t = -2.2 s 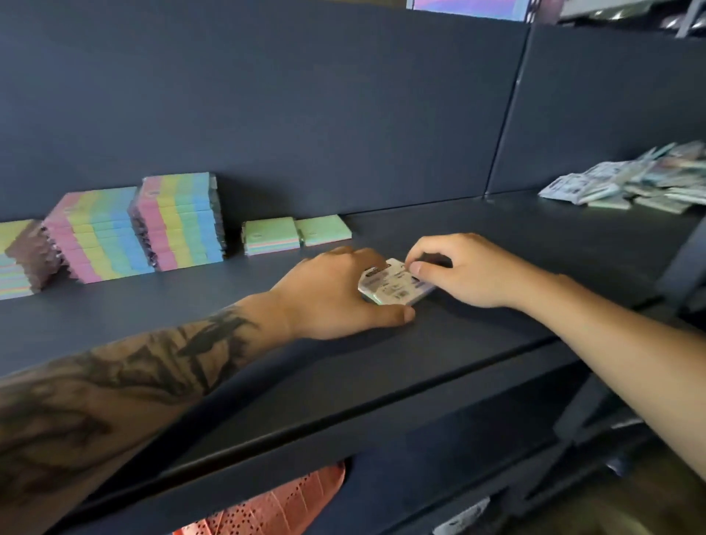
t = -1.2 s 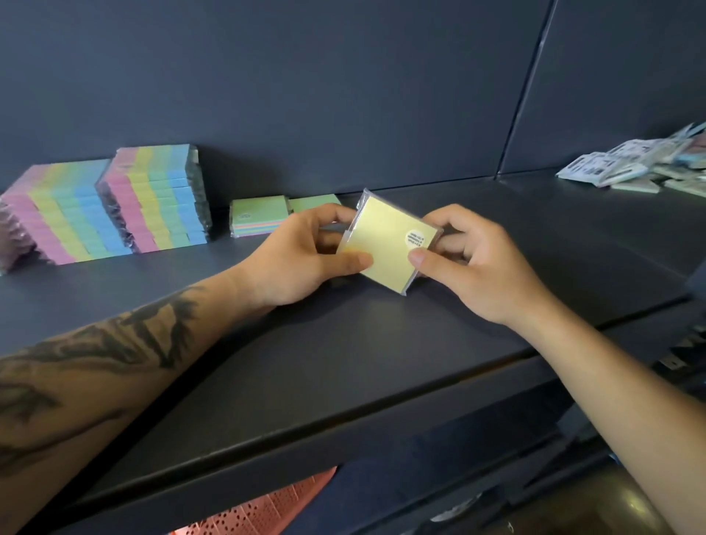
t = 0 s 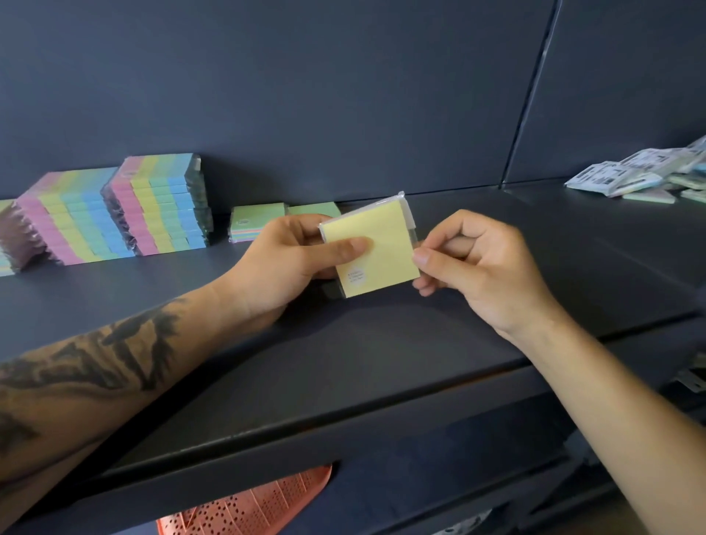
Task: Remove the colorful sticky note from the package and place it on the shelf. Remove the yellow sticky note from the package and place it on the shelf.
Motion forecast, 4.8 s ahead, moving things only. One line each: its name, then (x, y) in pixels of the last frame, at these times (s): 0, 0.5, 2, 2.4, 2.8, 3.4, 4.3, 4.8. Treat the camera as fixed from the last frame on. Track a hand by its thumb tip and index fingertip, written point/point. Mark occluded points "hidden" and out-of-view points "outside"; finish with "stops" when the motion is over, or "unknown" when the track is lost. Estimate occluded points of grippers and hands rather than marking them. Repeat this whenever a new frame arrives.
yellow sticky note pack: (372, 246) (293, 267) outside stops
left hand: (362, 251)/(362, 247) (282, 260)/(288, 260) outside outside outside/(19, 359) outside/(685, 418) outside outside/(669, 206)
right hand: (417, 256)/(428, 255) (308, 320)/(309, 256) outside outside (62, 421)/(104, 367) outside outside (692, 189)/(671, 173)

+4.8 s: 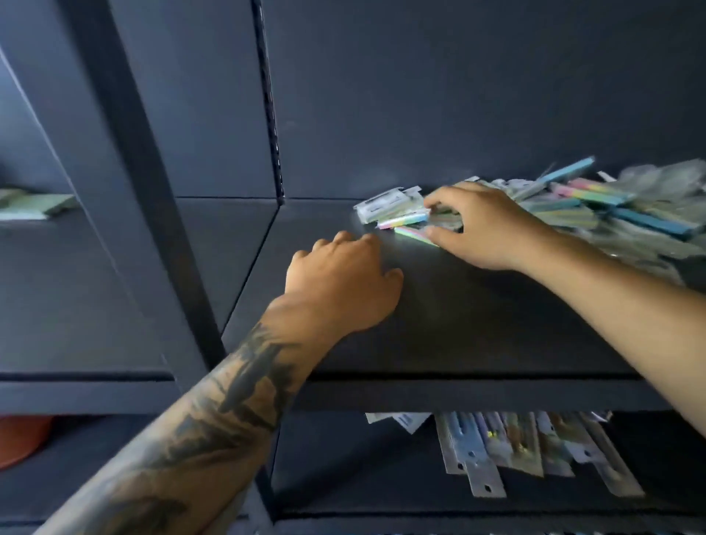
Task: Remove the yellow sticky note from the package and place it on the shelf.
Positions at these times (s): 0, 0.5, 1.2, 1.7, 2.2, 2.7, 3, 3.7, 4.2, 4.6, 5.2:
yellow sticky note pack: (379, 205) (386, 203) (367, 231) (382, 264) (387, 323) outside outside outside outside outside outside
yellow sticky note pack: hidden (396, 216) (392, 214) (391, 222) (434, 272) (269, 377) (5, 420) outside outside outside outside
left hand: (397, 270)/(375, 247) (391, 226)/(382, 201) (386, 253)/(351, 222) (400, 283)/(362, 259) (413, 365)/(383, 295) outside/(86, 492) outside outside outside outside outside
right hand: (424, 231)/(422, 207) (398, 227)/(410, 203) (404, 227)/(421, 200) (423, 245)/(429, 226) (447, 306)/(473, 291) outside/(222, 478) outside outside outside outside outside

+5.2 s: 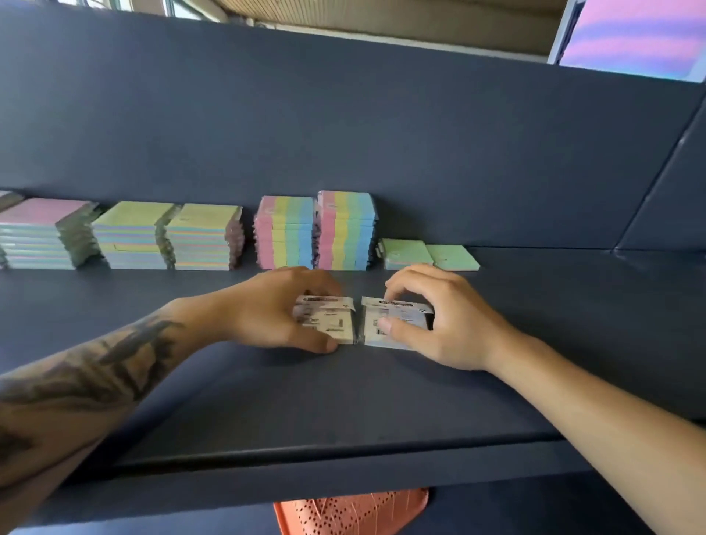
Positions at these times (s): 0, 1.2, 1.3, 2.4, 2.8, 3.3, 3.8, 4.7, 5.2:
yellow sticky note pack: (325, 320) (334, 245) (331, 249) (315, 279) (275, 266) (130, 209) stops
left hand: (335, 344)/(342, 304) (310, 257)/(305, 258) (309, 253)/(305, 256) (309, 252)/(282, 283) (213, 258)/(223, 274) (66, 291)/(95, 277) (83, 297)/(100, 276) (221, 307)/(231, 289) (380, 349)/(378, 308)
right hand: (383, 322)/(388, 304) (346, 272)/(340, 256) (341, 267)/(340, 244) (306, 320)/(309, 271) (263, 303)/(270, 262) (109, 234)/(132, 205) (108, 224)/(130, 207) (263, 284)/(257, 275) (393, 299)/(397, 306)

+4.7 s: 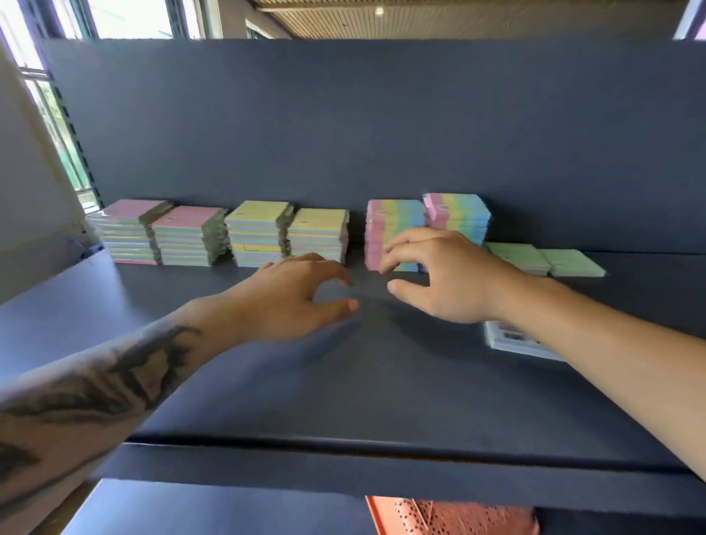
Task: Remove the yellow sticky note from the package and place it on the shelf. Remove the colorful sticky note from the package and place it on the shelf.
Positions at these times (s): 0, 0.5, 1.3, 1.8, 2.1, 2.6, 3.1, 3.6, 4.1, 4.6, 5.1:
yellow sticky note pack: (518, 340) (512, 333) (515, 275) (509, 287) (480, 288) (420, 293) (336, 225) (323, 216) stops
left hand: (359, 302)/(353, 287) (515, 354)/(504, 312) (497, 310)/(490, 293) (505, 288)/(477, 276) (476, 262)/(476, 272) (407, 263)/(414, 273) (296, 299)/(300, 283) (304, 307)/(302, 286) (288, 308)/(296, 285) (411, 413)/(378, 347) unknown
right hand: (389, 282)/(381, 274) (523, 303)/(528, 310) (542, 291)/(544, 274) (534, 289)/(539, 288) (533, 304)/(539, 244) (429, 332)/(429, 277) (330, 245)/(333, 206) (314, 227)/(318, 212) (316, 254)/(316, 210) (501, 420)/(487, 360) outside

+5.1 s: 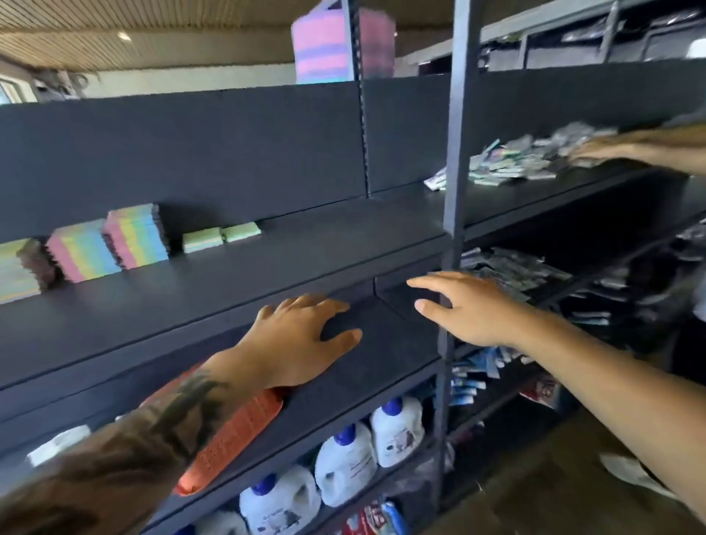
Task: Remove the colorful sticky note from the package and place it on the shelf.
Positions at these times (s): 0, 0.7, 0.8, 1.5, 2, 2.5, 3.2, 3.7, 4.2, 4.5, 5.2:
rainbow-striped sticky note pack: (437, 181) (437, 181) (437, 181) (437, 181) (441, 180) (428, 190) (444, 195) (472, 196) (450, 252) (386, 306) (212, 298)
sticky note pack with white label: hidden hidden hidden hidden hidden (463, 167) (484, 164) (525, 171) (542, 219) (484, 256) (287, 257)
left hand: (361, 331)/(351, 301) (560, 214)/(543, 207) (553, 206)/(538, 198) (520, 189)/(499, 189) (477, 179)/(455, 173) (449, 186)/(444, 174) (468, 186)/(466, 176) (503, 186)/(503, 175) (497, 247)/(492, 226) (437, 307)/(431, 279) (221, 295)/(225, 274)
right hand: (416, 299)/(407, 277) (582, 223)/(575, 215) (576, 212)/(570, 205) (507, 180)/(499, 175) (484, 170)/(474, 164) (464, 177)/(453, 173) (485, 166)/(472, 163) (519, 177)/(510, 174) (528, 225)/(518, 223) (470, 258)/(458, 259) (298, 260)/(276, 259)

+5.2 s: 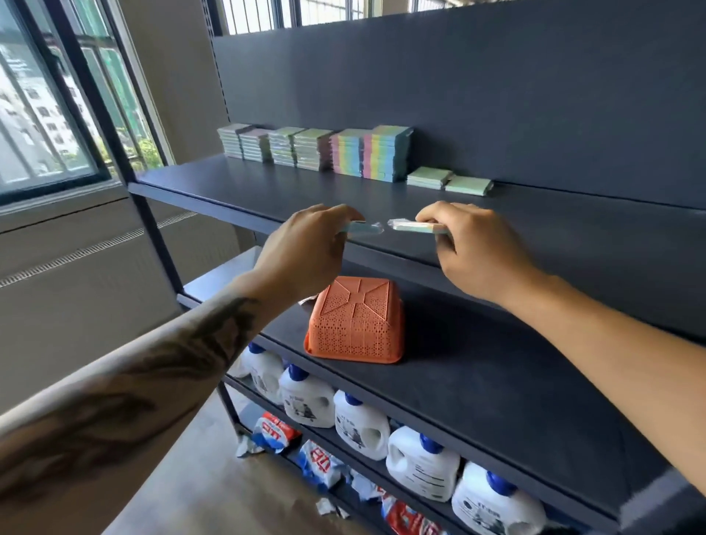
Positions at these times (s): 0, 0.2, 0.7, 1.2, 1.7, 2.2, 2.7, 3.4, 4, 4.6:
rainbow-striped sticky note pack: (362, 228) (369, 215) (366, 195) (362, 190) (365, 169) (366, 167) (352, 137) (349, 131) stops
sticky note pack with white label: (418, 226) (422, 219) (412, 198) (402, 195) (390, 189) (390, 189) (390, 189) (390, 189) (390, 189) (408, 180)
left hand: (336, 226)/(358, 211) (346, 213)/(370, 200) (370, 201)/(379, 192) (362, 202)/(379, 190) (361, 166)/(362, 181) (363, 160)/(370, 166) (331, 139)/(341, 153) (323, 181)/(328, 177) (355, 186)/(365, 179) (415, 184)/(415, 202)
right hand: (447, 239)/(421, 223) (453, 233)/(428, 219) (438, 209)/(420, 207) (421, 208)/(411, 197) (375, 170)/(374, 168) (368, 169)/(382, 151) (340, 147)/(359, 135) (342, 133)/(355, 131) (389, 153)/(385, 159) (414, 210)/(422, 196)

